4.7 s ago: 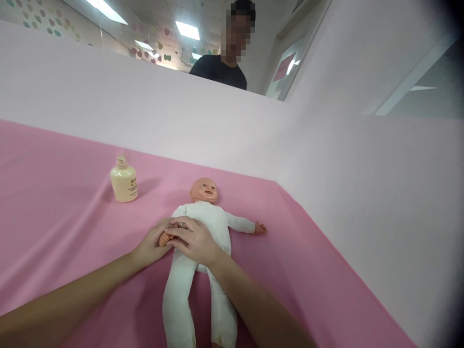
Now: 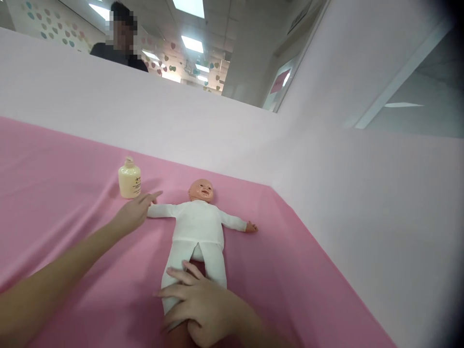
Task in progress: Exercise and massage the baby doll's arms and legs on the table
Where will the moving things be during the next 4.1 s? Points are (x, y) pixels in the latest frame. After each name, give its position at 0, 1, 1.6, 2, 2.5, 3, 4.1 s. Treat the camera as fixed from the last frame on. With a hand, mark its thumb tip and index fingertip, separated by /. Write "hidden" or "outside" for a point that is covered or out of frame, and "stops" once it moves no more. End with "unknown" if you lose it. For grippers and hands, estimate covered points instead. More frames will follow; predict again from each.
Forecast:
left hand: (147, 206)/(160, 198) outside/(186, 338) outside/(191, 344) (172, 346)/outside outside outside (192, 331)/(206, 324)
right hand: (187, 322)/(163, 331) outside/(154, 293) outside/(154, 294) outside/(191, 311) (190, 341)/(201, 336) unknown

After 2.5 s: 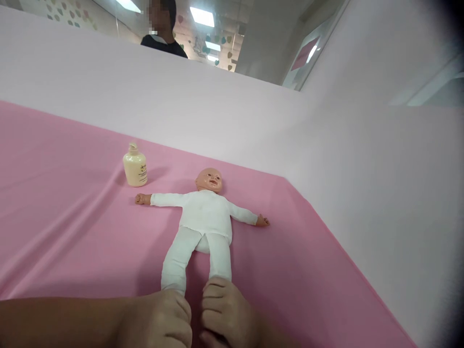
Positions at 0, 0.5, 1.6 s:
left hand: outside outside (193, 337)/(209, 332)

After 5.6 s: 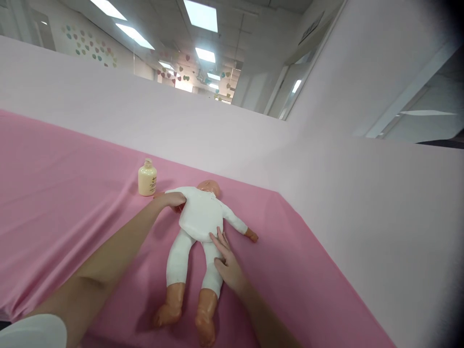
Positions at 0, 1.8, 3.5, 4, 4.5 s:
left hand: (191, 196)/(189, 200) (217, 196)/(228, 191) (205, 205)/(207, 194) (210, 208)/(216, 210) (202, 215)/(209, 212)

